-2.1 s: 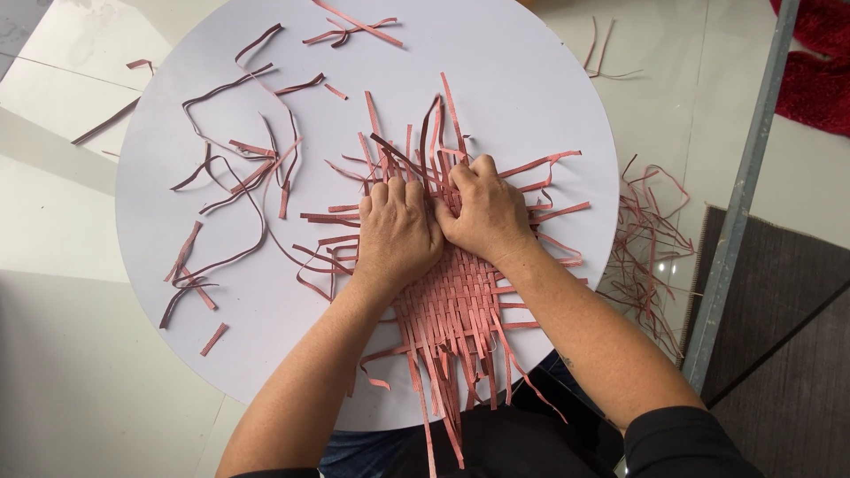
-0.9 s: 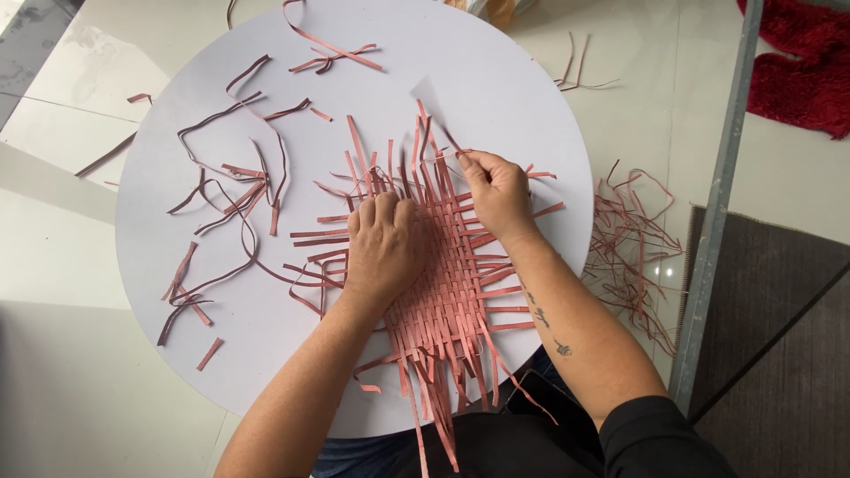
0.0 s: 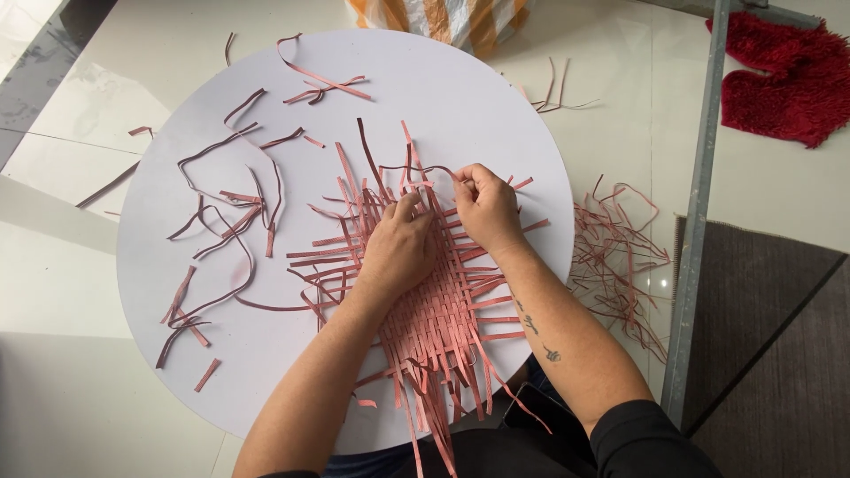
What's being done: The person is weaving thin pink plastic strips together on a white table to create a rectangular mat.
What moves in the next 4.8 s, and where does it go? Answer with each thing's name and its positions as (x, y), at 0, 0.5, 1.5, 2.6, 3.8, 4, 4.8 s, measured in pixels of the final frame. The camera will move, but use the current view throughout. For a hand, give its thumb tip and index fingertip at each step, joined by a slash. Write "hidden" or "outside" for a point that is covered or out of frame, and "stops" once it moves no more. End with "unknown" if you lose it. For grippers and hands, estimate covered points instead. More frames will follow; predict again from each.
long thin pink plastic strip: (425, 169) (414, 184) (422, 193) (421, 200) (422, 209) stops
left hand: (428, 235)/(431, 216) (430, 227)/(429, 210) (419, 216)/(427, 212) (414, 217)/(411, 210) (402, 198)/(397, 195) (403, 199)/(396, 168) (410, 192)/(403, 183)
right hand: (459, 183)/(455, 184) (441, 195)/(431, 189) (448, 199)/(439, 191) (441, 202)/(429, 198) (435, 214)/(437, 212) stops

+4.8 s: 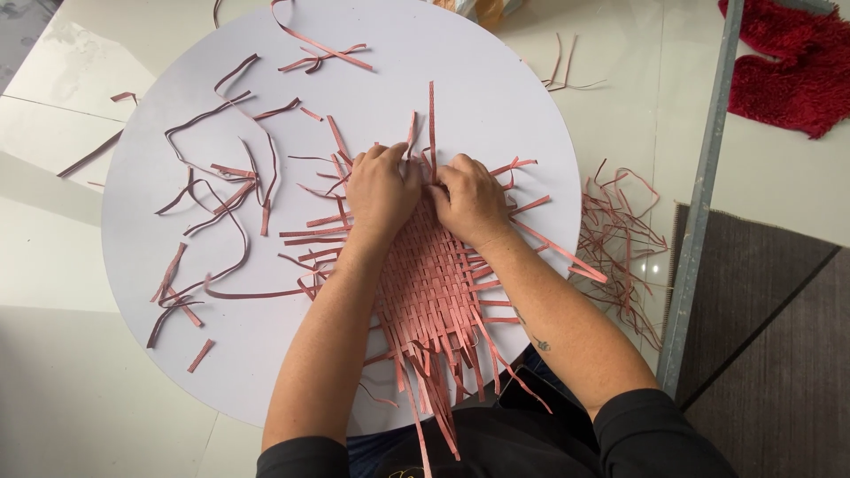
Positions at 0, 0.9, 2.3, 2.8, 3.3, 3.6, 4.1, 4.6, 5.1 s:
left hand: (412, 163)/(404, 154) (407, 159)/(407, 149) (413, 171)/(410, 181) (410, 186)/(411, 183) (410, 185)/(419, 175) (396, 181)/(402, 168) (407, 165)/(402, 166) (407, 186)/(417, 179) (414, 181)/(413, 178)
right hand: (432, 190)/(435, 185) (431, 184)/(432, 183) (438, 175)/(442, 178) (444, 175)/(448, 179) (424, 182)/(422, 176) (419, 179)/(422, 177) (419, 182)/(424, 187) (427, 176)/(433, 186) (435, 182)/(438, 176)

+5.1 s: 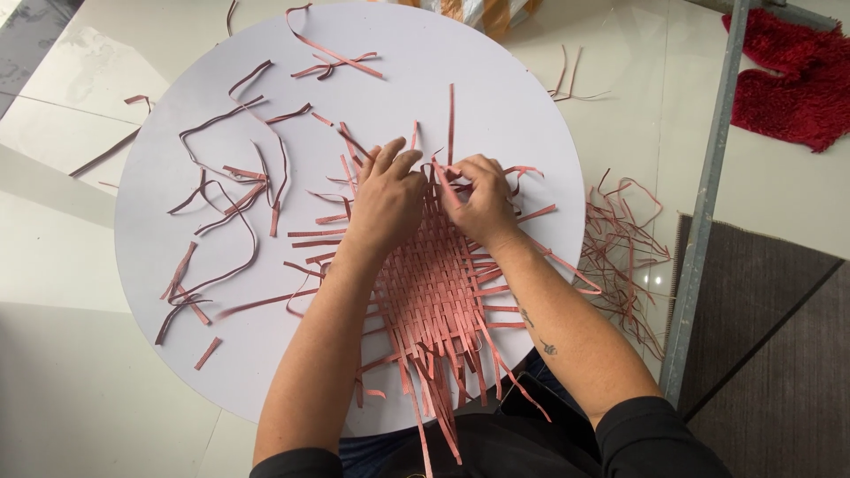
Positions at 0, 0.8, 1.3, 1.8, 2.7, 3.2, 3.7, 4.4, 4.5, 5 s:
long thin pink plastic strip: (434, 183) (425, 188) (418, 190) (419, 191) (418, 192) (419, 193) (422, 193) (424, 191) (422, 193) (419, 196)
left hand: (423, 186)/(423, 183) (397, 204)/(406, 189) (415, 198)/(404, 201) (403, 194)/(397, 193) (400, 173)/(393, 166) (413, 167)/(397, 163) (417, 173)/(404, 171) (424, 179)/(421, 181) (420, 182)/(418, 182) (406, 194)/(407, 194)
right hand: (445, 188)/(448, 181) (440, 186)/(447, 181) (427, 191)/(431, 191) (427, 197)/(423, 191) (426, 197)/(424, 197) (425, 198)/(425, 199) (425, 196)/(425, 198) (434, 194)/(431, 195) (431, 194)/(431, 195) (427, 193)/(432, 196)

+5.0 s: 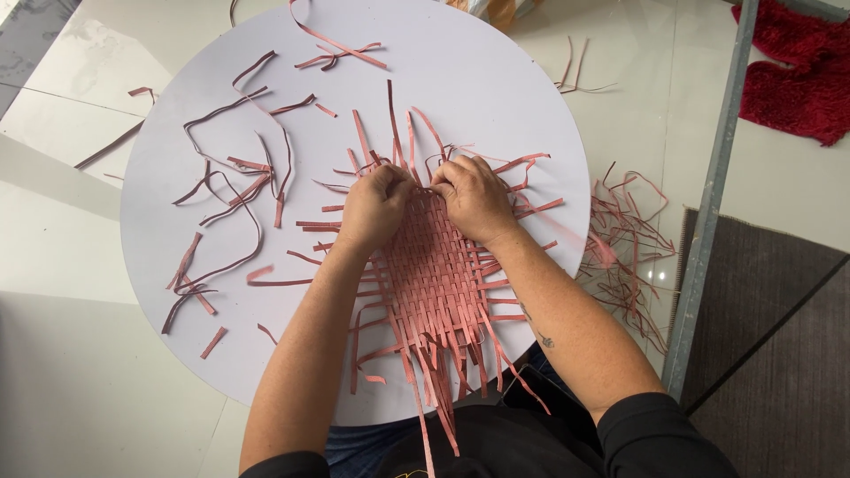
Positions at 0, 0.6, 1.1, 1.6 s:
left hand: (411, 185)/(412, 185) (403, 184)/(406, 186) (411, 204)/(417, 200) (419, 195)/(412, 196)

